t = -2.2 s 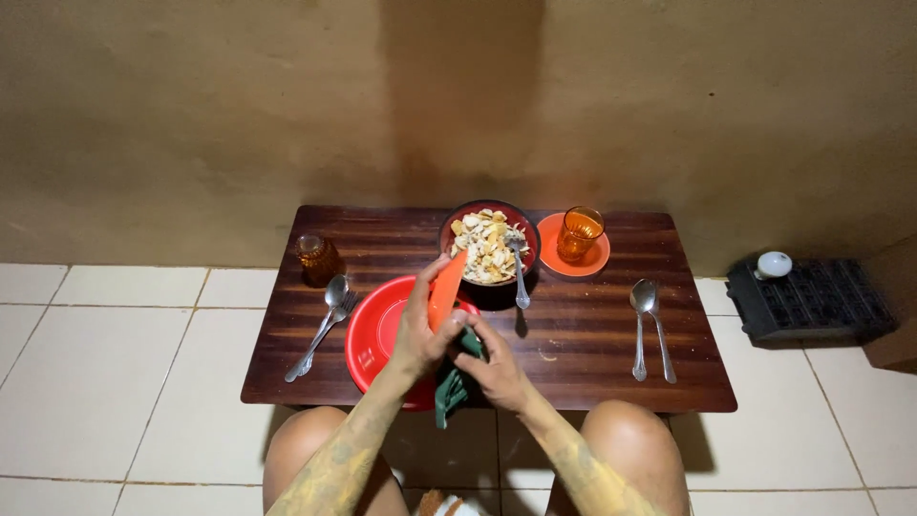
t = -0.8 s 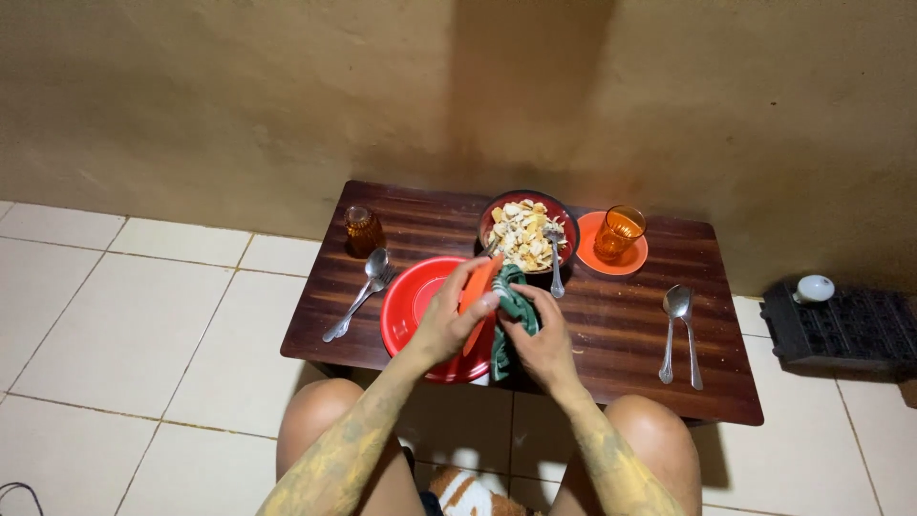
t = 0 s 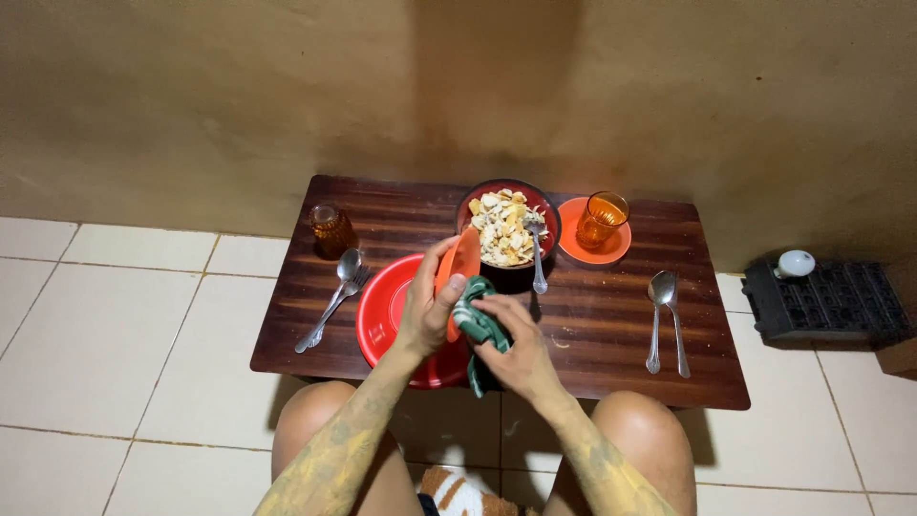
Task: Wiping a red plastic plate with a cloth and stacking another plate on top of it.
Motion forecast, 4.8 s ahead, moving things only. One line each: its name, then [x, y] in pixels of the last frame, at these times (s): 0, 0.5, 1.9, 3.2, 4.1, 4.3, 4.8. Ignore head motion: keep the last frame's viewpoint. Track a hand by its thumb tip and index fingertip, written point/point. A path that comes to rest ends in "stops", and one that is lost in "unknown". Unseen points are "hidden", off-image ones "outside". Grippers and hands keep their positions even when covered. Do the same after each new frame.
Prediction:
small orange plastic plate: [458, 275] [477, 309] [464, 279] [462, 314] [456, 320] [455, 319] [462, 333]
green striped cloth: [480, 321] [515, 299] [461, 330] [522, 299] [502, 305] stops
left hand: [464, 276]/[459, 234] [503, 315]/[501, 265] [454, 281]/[460, 244] [450, 270]/[448, 258] [465, 275]/[469, 264] [468, 275]/[470, 264] [475, 282]/[485, 276]
right hand: [480, 343]/[472, 303] [505, 321]/[520, 283] [457, 366]/[460, 313] [511, 306]/[525, 280] [488, 323]/[502, 289] [496, 329]/[502, 290] [492, 323]/[499, 296]

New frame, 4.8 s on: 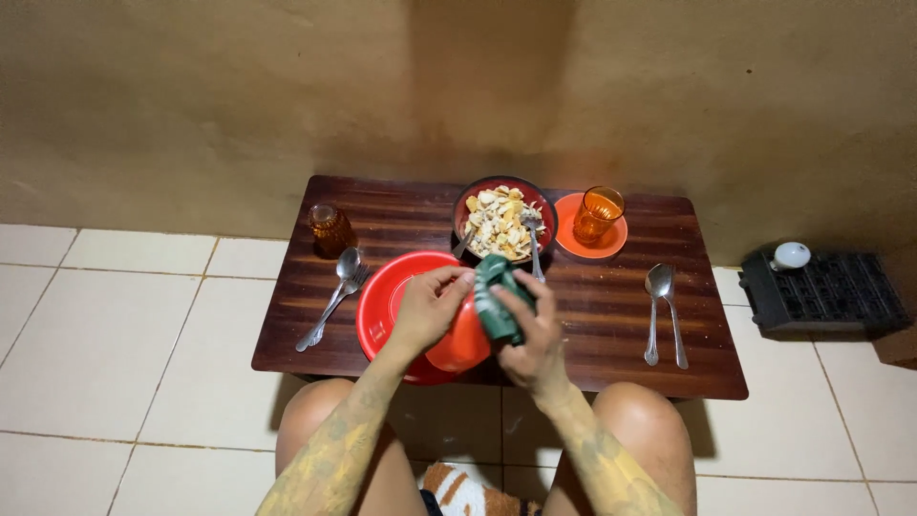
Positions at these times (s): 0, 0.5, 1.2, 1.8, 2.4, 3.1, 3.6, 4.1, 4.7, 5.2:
small orange plastic plate: [460, 328] [466, 305] [467, 302] [457, 315] [459, 312] [459, 298] [456, 316] [454, 294] [455, 320] [456, 306]
green striped cloth: [500, 298] [518, 286] [523, 299] [497, 301] [501, 302] [511, 295] [499, 301] [509, 296] stops
left hand: [472, 277]/[481, 272] [461, 263]/[467, 263] [458, 263]/[465, 261] [468, 272]/[474, 272] [465, 271]/[471, 273] [444, 258]/[455, 256] [469, 277]/[476, 284] [439, 258]/[453, 262] [469, 282]/[474, 295] [449, 266]/[459, 275]
right hand: [490, 318]/[496, 291] [510, 302]/[511, 269] [508, 297]/[531, 266] [489, 319]/[498, 285] [490, 319]/[502, 286] [489, 314]/[518, 274] [487, 320]/[504, 283] [486, 314]/[516, 274] stops

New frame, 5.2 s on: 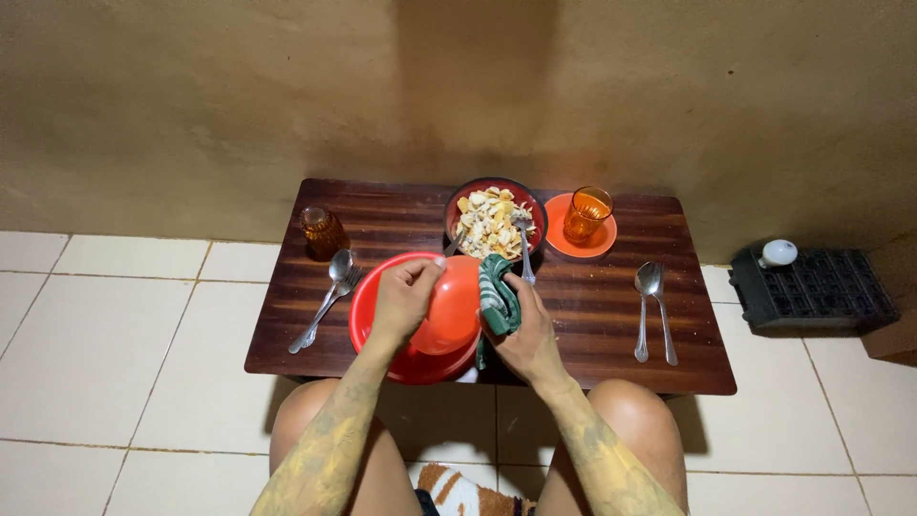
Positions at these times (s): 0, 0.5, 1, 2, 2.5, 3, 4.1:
small orange plastic plate: [447, 305] [448, 316] [444, 290] [450, 275] [456, 292] [449, 307] [446, 326]
left hand: [441, 266]/[450, 275] [450, 281]/[457, 290] [416, 252]/[431, 264] [432, 298]/[421, 236] [450, 280]/[454, 250] [444, 283]/[453, 271] [455, 295]/[466, 291]
right hand: [476, 314]/[503, 275] [475, 316]/[501, 277] [477, 313]/[505, 275] [485, 306]/[514, 271] [482, 303]/[519, 267] [476, 313]/[503, 279] [464, 323]/[482, 289]

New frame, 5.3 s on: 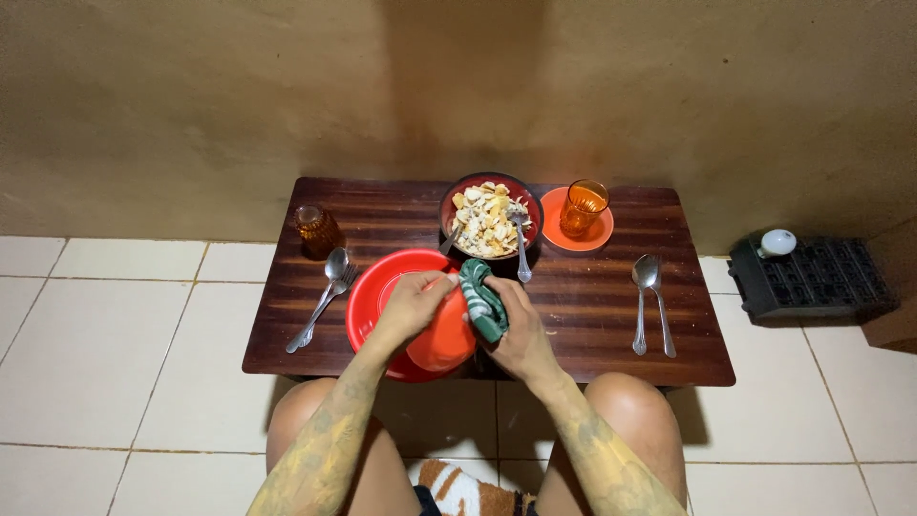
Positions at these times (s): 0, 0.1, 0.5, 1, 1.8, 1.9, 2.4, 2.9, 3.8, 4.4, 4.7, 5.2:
small orange plastic plate: [443, 325] [443, 316] [441, 307] [440, 325] [440, 330] [439, 329] [442, 315] [442, 318] [441, 322] [439, 330] [439, 330] [442, 315]
left hand: [454, 290]/[460, 299] [448, 280]/[456, 288] [431, 301]/[439, 278] [450, 287]/[459, 293] [455, 295]/[457, 303] [448, 291]/[452, 301] [456, 283]/[455, 292] [448, 310]/[461, 288] [454, 296]/[454, 300] [443, 302]/[450, 278] [459, 297]/[467, 291] [431, 285]/[443, 284]

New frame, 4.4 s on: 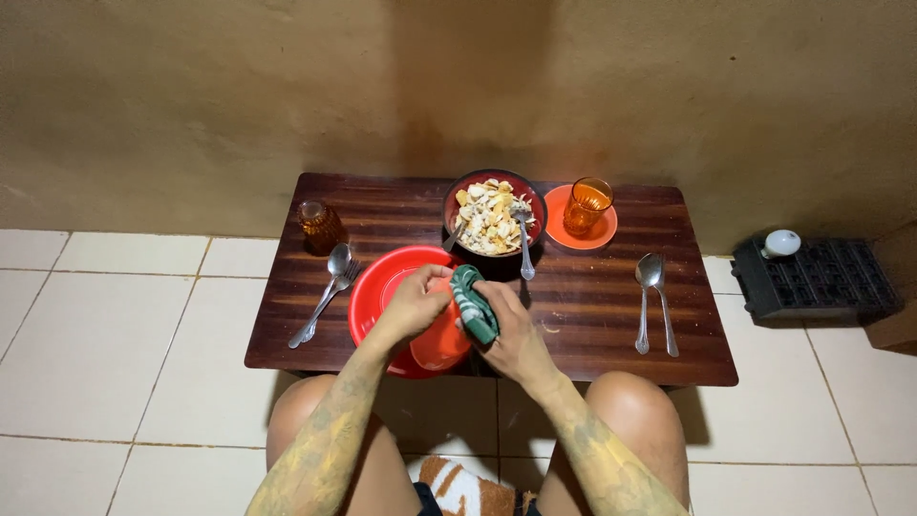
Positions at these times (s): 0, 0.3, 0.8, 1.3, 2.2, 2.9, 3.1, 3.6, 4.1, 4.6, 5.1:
small orange plastic plate: [441, 327] [441, 327] [444, 312] [444, 321] [442, 317] [445, 309] [450, 303] [441, 313] [439, 317] [450, 299] [448, 306]
green striped cloth: [474, 304] [477, 301] [484, 298] [483, 298] [484, 299] [501, 294] [506, 294] [496, 298] [495, 300] [510, 290] [504, 294]
left hand: [445, 299]/[453, 275] [462, 294]/[469, 288] [434, 282]/[445, 281] [450, 279]/[451, 298] [456, 276]/[446, 293] [463, 275]/[447, 285] [470, 280]/[451, 289] [447, 271]/[448, 293] [448, 267]/[451, 277] [450, 266]/[459, 265] [443, 268]/[458, 271]
right hand: [464, 319]/[470, 285] [462, 319]/[477, 283] [468, 313]/[488, 277] [465, 311]/[483, 277] [465, 314]/[484, 280] [469, 312]/[510, 261] [468, 311]/[514, 260] [463, 315]/[503, 265] [464, 319]/[502, 267] [469, 297]/[519, 255] [470, 303]/[515, 263]

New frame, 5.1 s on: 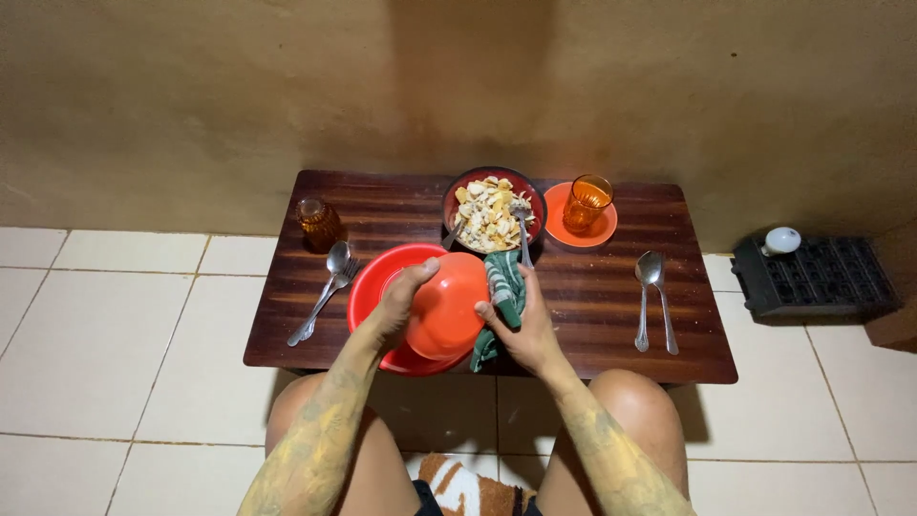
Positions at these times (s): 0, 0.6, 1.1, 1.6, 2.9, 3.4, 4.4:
small orange plastic plate: [447, 305] [463, 285] [445, 305] [458, 297] [451, 301] [440, 265] [374, 234]
green striped cloth: [503, 294] [526, 282] [502, 296] [516, 295] [482, 300] [487, 299] [492, 295]
left hand: [442, 268]/[457, 270] [441, 251]/[457, 247] [445, 257]/[473, 264] [449, 256]/[458, 253] [464, 267]/[474, 285] [431, 246]/[445, 240] [361, 250]/[355, 233]
right hand: [470, 303]/[514, 262] [490, 283]/[533, 257] [473, 302]/[510, 264] [476, 292]/[506, 265] [457, 315]/[481, 274] [466, 314]/[492, 278] [470, 303]/[502, 272]

